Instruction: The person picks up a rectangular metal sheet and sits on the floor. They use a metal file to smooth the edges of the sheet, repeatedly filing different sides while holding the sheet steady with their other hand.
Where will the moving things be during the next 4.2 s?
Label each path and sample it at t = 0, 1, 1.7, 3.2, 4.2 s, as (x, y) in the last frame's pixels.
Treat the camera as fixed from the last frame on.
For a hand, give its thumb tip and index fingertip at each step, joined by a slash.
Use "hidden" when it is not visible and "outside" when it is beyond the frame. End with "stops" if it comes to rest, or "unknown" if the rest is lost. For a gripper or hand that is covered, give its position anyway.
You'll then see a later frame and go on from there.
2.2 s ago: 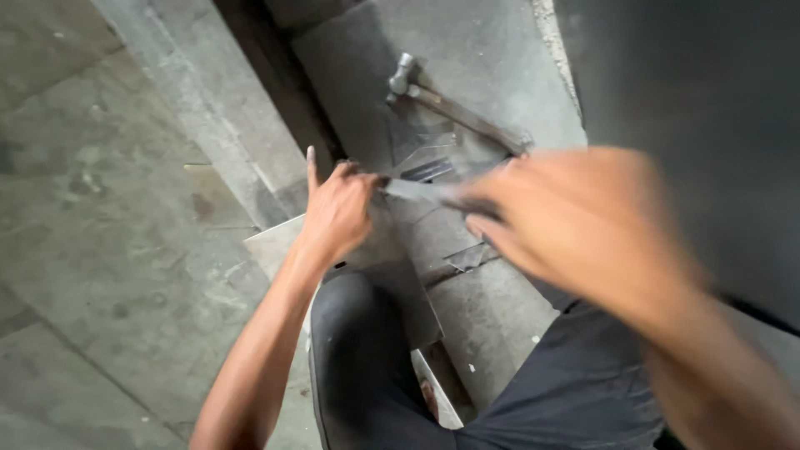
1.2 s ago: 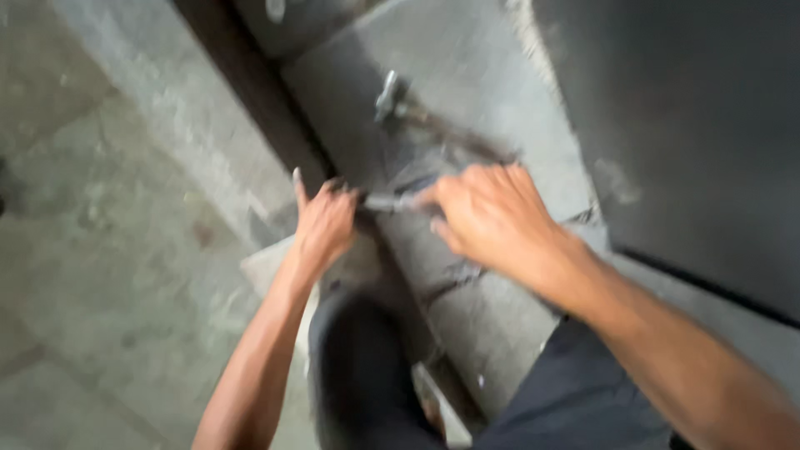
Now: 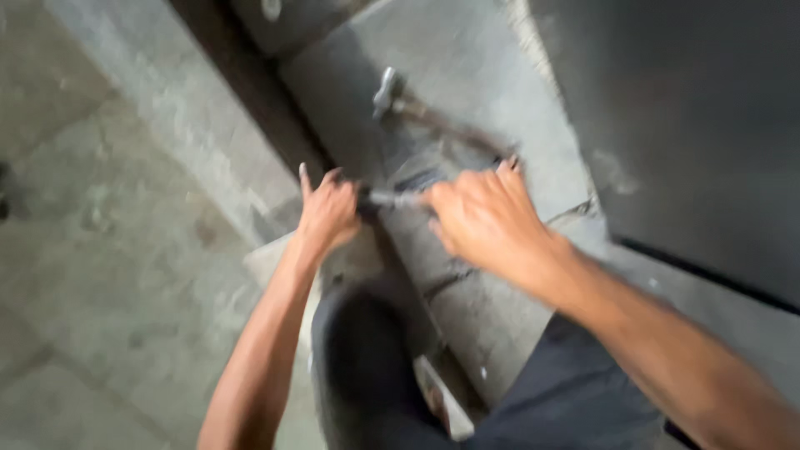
long flat metal file: (422, 200) (450, 285) (516, 241) (469, 217) (493, 219)
rectangular metal sheet: (348, 273) (345, 286) (347, 289) (361, 310) (364, 313)
left hand: (365, 219)/(378, 186) (397, 245)/(379, 190) (330, 203)/(310, 161) (342, 216)/(307, 190) (345, 220)/(314, 195)
right hand: (446, 215)/(434, 198) (489, 338)/(469, 294) (538, 291)/(542, 256) (467, 237)/(426, 221) (478, 236)/(434, 220)

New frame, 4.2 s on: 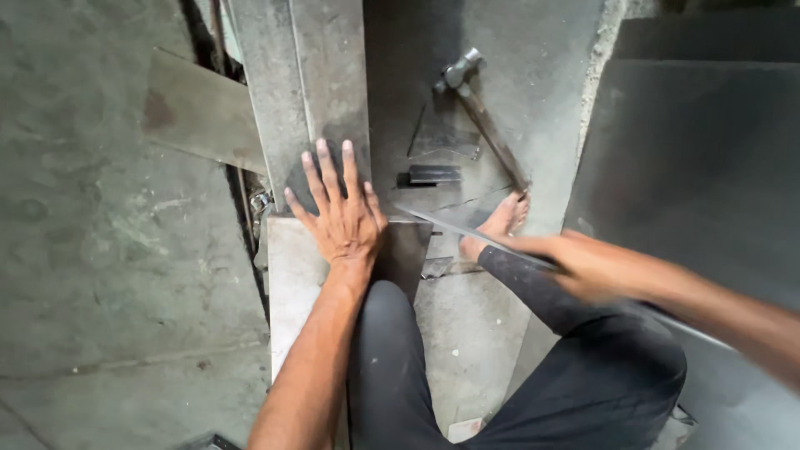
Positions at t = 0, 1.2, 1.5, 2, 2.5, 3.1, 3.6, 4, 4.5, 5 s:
long flat metal file: (531, 257) (465, 227) (467, 232) (444, 312) (437, 316) (512, 258) (508, 279) (463, 292) (432, 290) (531, 243)
rectangular metal sheet: (346, 294) (340, 295) (338, 296) (336, 291) (335, 289) (337, 289) (334, 293) (334, 284) (331, 279) (335, 248)
left hand: (364, 185)/(346, 142) (360, 184)/(340, 141) (358, 183)/(338, 141) (350, 178)/(330, 131) (354, 181)/(345, 133) (361, 181)/(344, 133) (363, 180)/(342, 136) (348, 168)/(318, 125) (319, 167)/(276, 136) (278, 218)/(219, 200)
right hand: (508, 265)/(466, 230) (485, 252)/(450, 221) (475, 264)/(441, 226) (436, 332)/(446, 273) (421, 317)/(430, 257) (500, 278)/(471, 226) (509, 279)/(456, 240) (458, 310)/(460, 280) (425, 287)/(425, 262) (509, 249)/(526, 224)

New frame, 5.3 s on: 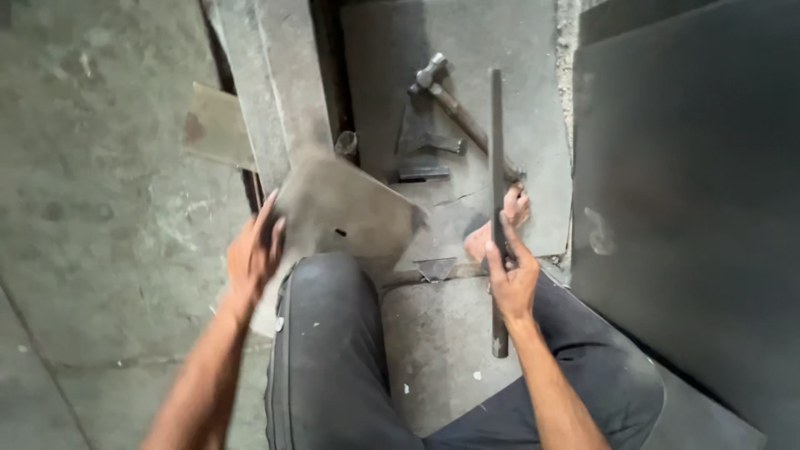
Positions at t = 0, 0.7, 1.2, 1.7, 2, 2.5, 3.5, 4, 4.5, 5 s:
long flat metal file: (498, 219) (432, 268) (413, 222) (407, 181) (402, 181) (422, 260) (432, 297) (413, 249) (420, 287) (419, 260)
rectangular metal sheet: (335, 238) (294, 224) (290, 224) (291, 222) (292, 220) (293, 217) (286, 244) stops
left hand: (286, 214)/(277, 185) (320, 144)/(307, 105) (332, 158)/(311, 113) (330, 157)/(307, 114) (333, 153)/(308, 114) (332, 151)/(303, 113) (329, 149)/(289, 120) (337, 151)/(298, 119) stops
right hand: (493, 243)/(506, 216) (424, 269)/(426, 242) (414, 234)/(417, 210) (414, 231)/(420, 207) (411, 231)/(413, 205) (416, 248)/(420, 222) (419, 307)/(423, 254) (406, 265)/(409, 215) (410, 276)/(415, 221) (410, 274)/(416, 226)

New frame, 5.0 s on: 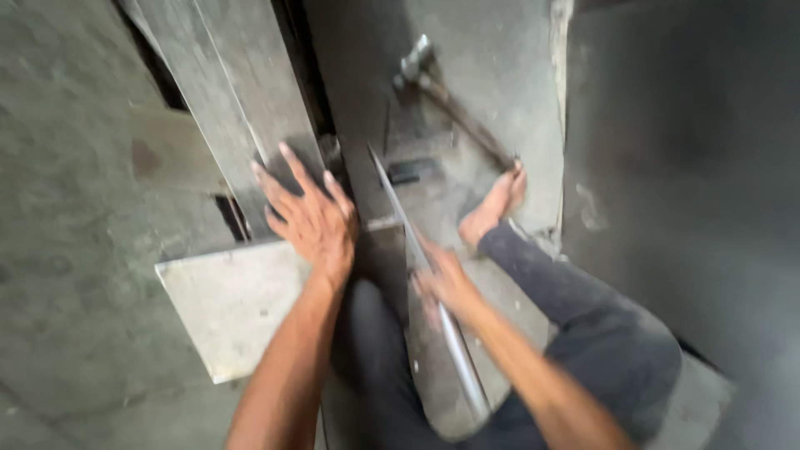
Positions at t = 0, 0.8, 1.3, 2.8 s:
long flat metal file: (428, 275) (412, 315) (468, 321) (456, 325)
left hand: (327, 175)/(278, 146) (328, 177)/(281, 148) (415, 203)/(420, 184) (394, 191)/(373, 197)
right hand: (423, 293)/(418, 237) (405, 319)/(414, 255) (466, 361)/(461, 293) (438, 336)/(435, 276)

